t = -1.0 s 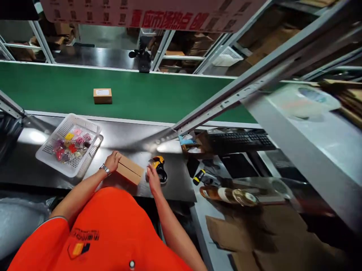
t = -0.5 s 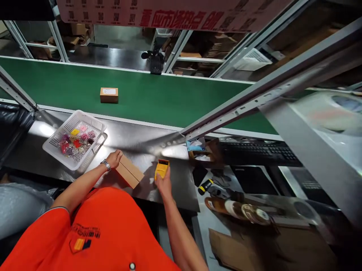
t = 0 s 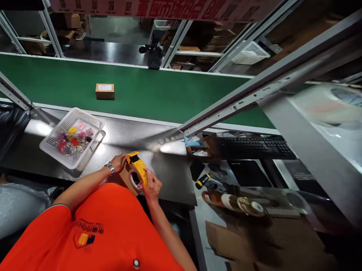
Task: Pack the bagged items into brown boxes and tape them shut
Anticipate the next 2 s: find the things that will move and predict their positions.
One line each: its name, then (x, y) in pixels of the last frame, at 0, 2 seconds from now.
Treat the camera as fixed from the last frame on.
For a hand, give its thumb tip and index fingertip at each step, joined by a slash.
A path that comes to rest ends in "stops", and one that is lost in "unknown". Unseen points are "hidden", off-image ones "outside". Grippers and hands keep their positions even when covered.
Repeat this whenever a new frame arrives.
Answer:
left hand: (126, 157)/(127, 161) (125, 172)/(131, 163)

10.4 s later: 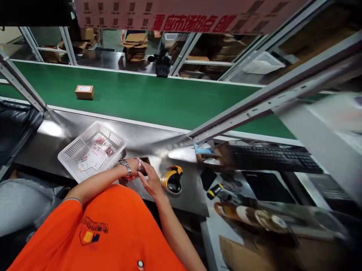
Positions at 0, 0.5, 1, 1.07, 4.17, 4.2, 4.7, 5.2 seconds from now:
bunch of colorful bagged items: (139, 167) (134, 173) (136, 171) (138, 172) (140, 172) (140, 172) (137, 173) (135, 172)
right hand: (140, 172)/(140, 162) (141, 166)/(138, 166) (142, 170)/(135, 161) (140, 171)/(134, 162) (141, 178)/(141, 169) (142, 178)/(140, 170) (138, 175)/(135, 173) (138, 176)/(137, 179)

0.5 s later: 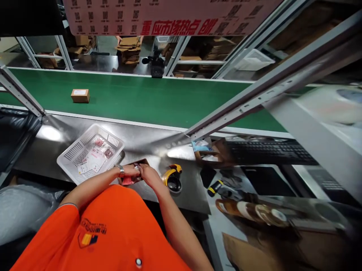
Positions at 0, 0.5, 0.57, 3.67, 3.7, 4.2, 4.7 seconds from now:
right hand: (140, 166)/(137, 166) (141, 170)/(134, 162) (139, 172)/(133, 163) (140, 178)/(140, 170) (141, 179)/(139, 170) (137, 176)/(134, 174) (137, 176)/(136, 180)

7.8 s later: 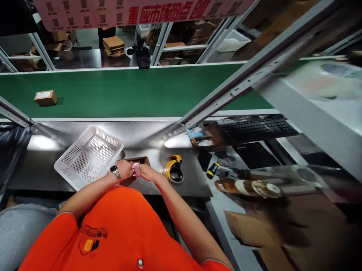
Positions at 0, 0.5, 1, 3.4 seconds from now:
pink and dark red bagged items: (136, 169) (147, 170) (136, 168) hidden

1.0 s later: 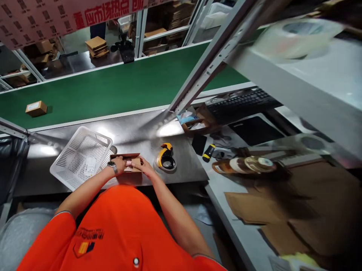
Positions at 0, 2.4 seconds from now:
left hand: (126, 167)/(125, 164) (121, 160)/(118, 156)

